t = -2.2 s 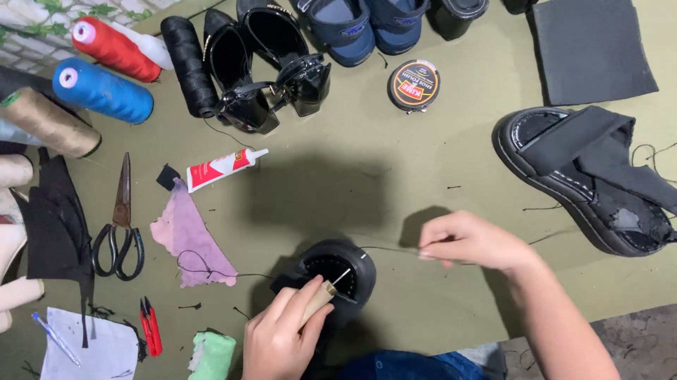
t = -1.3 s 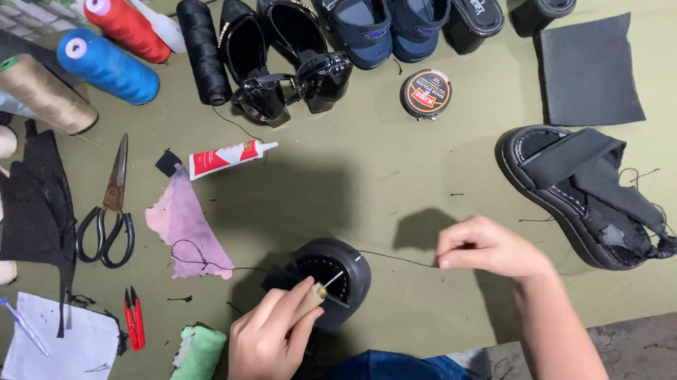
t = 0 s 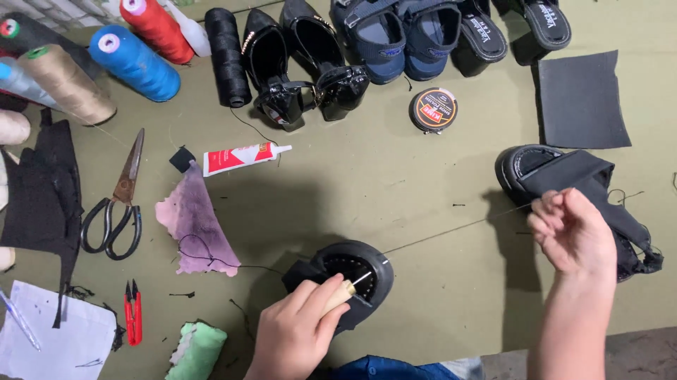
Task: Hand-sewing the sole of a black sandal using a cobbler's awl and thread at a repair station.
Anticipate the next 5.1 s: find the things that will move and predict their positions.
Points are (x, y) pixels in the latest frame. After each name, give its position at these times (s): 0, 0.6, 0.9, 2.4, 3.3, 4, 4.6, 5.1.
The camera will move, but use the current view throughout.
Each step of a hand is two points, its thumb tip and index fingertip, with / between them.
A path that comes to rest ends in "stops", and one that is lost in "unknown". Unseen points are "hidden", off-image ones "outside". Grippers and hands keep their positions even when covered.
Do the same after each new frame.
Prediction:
wooden-handled awl: (342, 293) (350, 282) (351, 282) (352, 297) (341, 296) (342, 291) (340, 286) (343, 285)
black sewing thread: (455, 229) (418, 231) (395, 241) (404, 262) (397, 256) (406, 246) (394, 243) (399, 245)
left hand: (342, 302)/(339, 279) (353, 290)/(350, 269) (353, 290)/(350, 270) (353, 304)/(350, 280) (345, 303)/(339, 279) (343, 299)/(338, 275) (342, 294)/(337, 270) (345, 294)/(340, 271)
right hand: (568, 193)/(561, 205) (448, 193)/(440, 197) (406, 243)/(393, 239) (402, 294)/(403, 260) (399, 264)/(412, 266) (422, 243)/(402, 218) (406, 243)/(401, 240) (407, 248)/(405, 247)

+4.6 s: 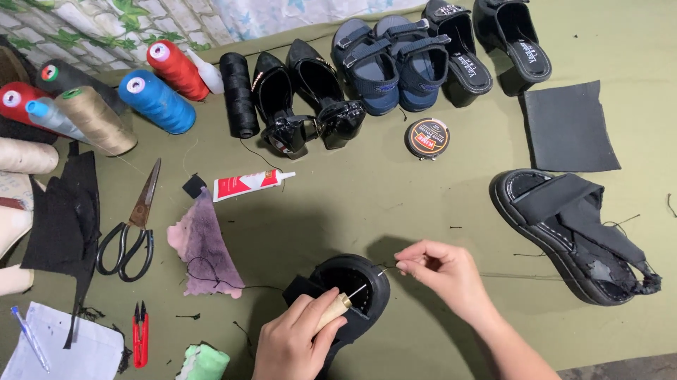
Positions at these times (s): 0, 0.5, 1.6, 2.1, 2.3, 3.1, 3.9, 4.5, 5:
black sandal with partly stitched sole: (341, 299) (343, 297) (346, 241) (328, 251) (329, 255) (306, 263) (313, 268) (312, 268) (335, 256)
wooden-handled awl: (337, 306) (341, 306) (331, 232) (335, 249) (338, 253) (310, 271) (317, 283) (322, 284) (325, 294)
black sewing thread: (389, 265) (394, 267) (478, 222) (460, 244) (457, 229) (435, 263) (443, 265) (448, 269) (461, 261)
left hand: (339, 314)/(335, 291) (342, 314)/(337, 292) (338, 248)/(328, 220) (342, 267)/(329, 238) (343, 270)/(330, 241) (315, 292)/(302, 259) (325, 305)/(306, 273) (330, 304)/(309, 274) (329, 312)/(311, 279)
right hand: (401, 265)/(397, 262) (401, 269)/(400, 268) (374, 214)/(380, 182) (355, 218)/(368, 196) (357, 223)/(368, 202) (345, 223)/(352, 205) (345, 231)/(351, 208) (343, 230)/(345, 206) (370, 215)/(376, 192)

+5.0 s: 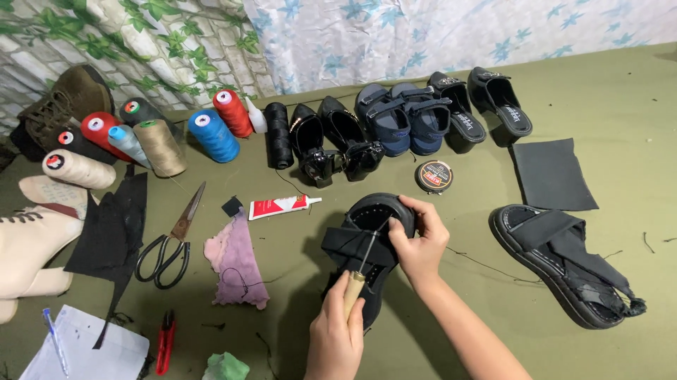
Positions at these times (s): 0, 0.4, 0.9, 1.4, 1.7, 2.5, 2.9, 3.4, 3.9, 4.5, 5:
black sandal with partly stitched sole: (364, 253) (367, 259) (372, 264) (372, 266) (370, 265) (366, 262) (371, 265) (375, 266) (371, 276) stops
wooden-handled awl: (354, 286) (349, 279) (354, 285) (352, 295) (354, 298) (369, 296) (373, 293) (356, 289) (347, 288) (348, 289) (342, 288)
black sewing thread: (468, 258) (472, 258) (480, 257) (478, 261) (476, 262) (471, 259) (480, 261) stops
left hand: (357, 302)/(343, 273) (350, 293)/(344, 268) (354, 296)/(354, 272) (353, 309)/(348, 282) (356, 313)/(351, 285) (372, 310)/(365, 284) (377, 307)/(370, 283) (361, 304)/(352, 279) (344, 301)/(345, 277) (343, 300)/(348, 276) (337, 300)/(344, 275)
right hand: (393, 221)/(399, 203) (397, 228)/(403, 210) (402, 237)/(408, 219) (402, 240)/(410, 221) (404, 241)/(411, 222) (400, 236)/(411, 218) (405, 242)/(415, 224) (407, 244)/(418, 226) (403, 252)/(413, 234) (401, 255)/(409, 236) (399, 254)/(407, 235)

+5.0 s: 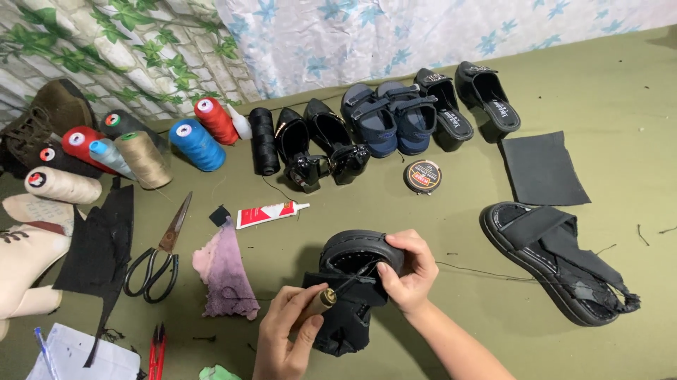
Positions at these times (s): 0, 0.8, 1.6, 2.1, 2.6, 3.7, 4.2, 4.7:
black sandal with partly stitched sole: (351, 288) (364, 282) (382, 301) stops
wooden-handled awl: (324, 300) hidden (382, 249) (396, 288) (400, 288) (384, 268) (407, 286) (406, 293)
black sewing thread: (463, 269) (475, 272) (486, 281) (453, 291) (458, 289) (463, 288) (479, 287) (516, 309)
left hand: (319, 313)/(327, 286) (200, 365)/(196, 362) (387, 260)/(380, 239) (397, 292)/(399, 270) (390, 294)/(401, 272) (403, 278)/(399, 287) (417, 293)/(414, 286) (415, 301)/(425, 297)
right hand: (381, 263)/(390, 243) (399, 252)/(416, 230) (420, 286)/(420, 270) (450, 289)/(454, 305) (485, 286)/(478, 296) (524, 266)/(521, 281) (578, 270)/(577, 290) outside

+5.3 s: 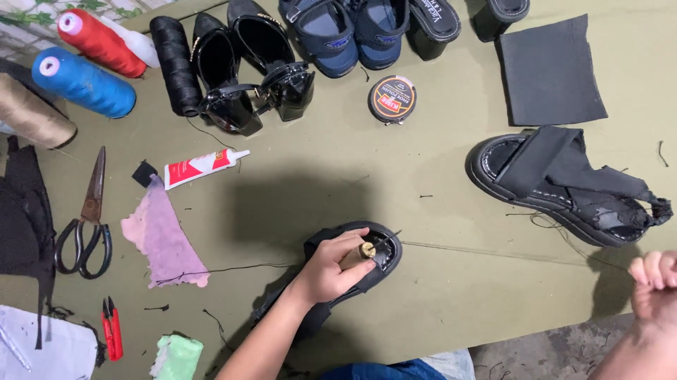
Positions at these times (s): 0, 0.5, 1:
black sandal with partly stitched sole: (333, 277) (321, 283) (311, 289)
wooden-handled awl: (362, 253) (351, 244) (238, 218)
left hand: (373, 259)/(350, 265) (362, 252)/(338, 261) (265, 240)/(282, 235)
right hand: (667, 269)/(675, 286) outside unknown

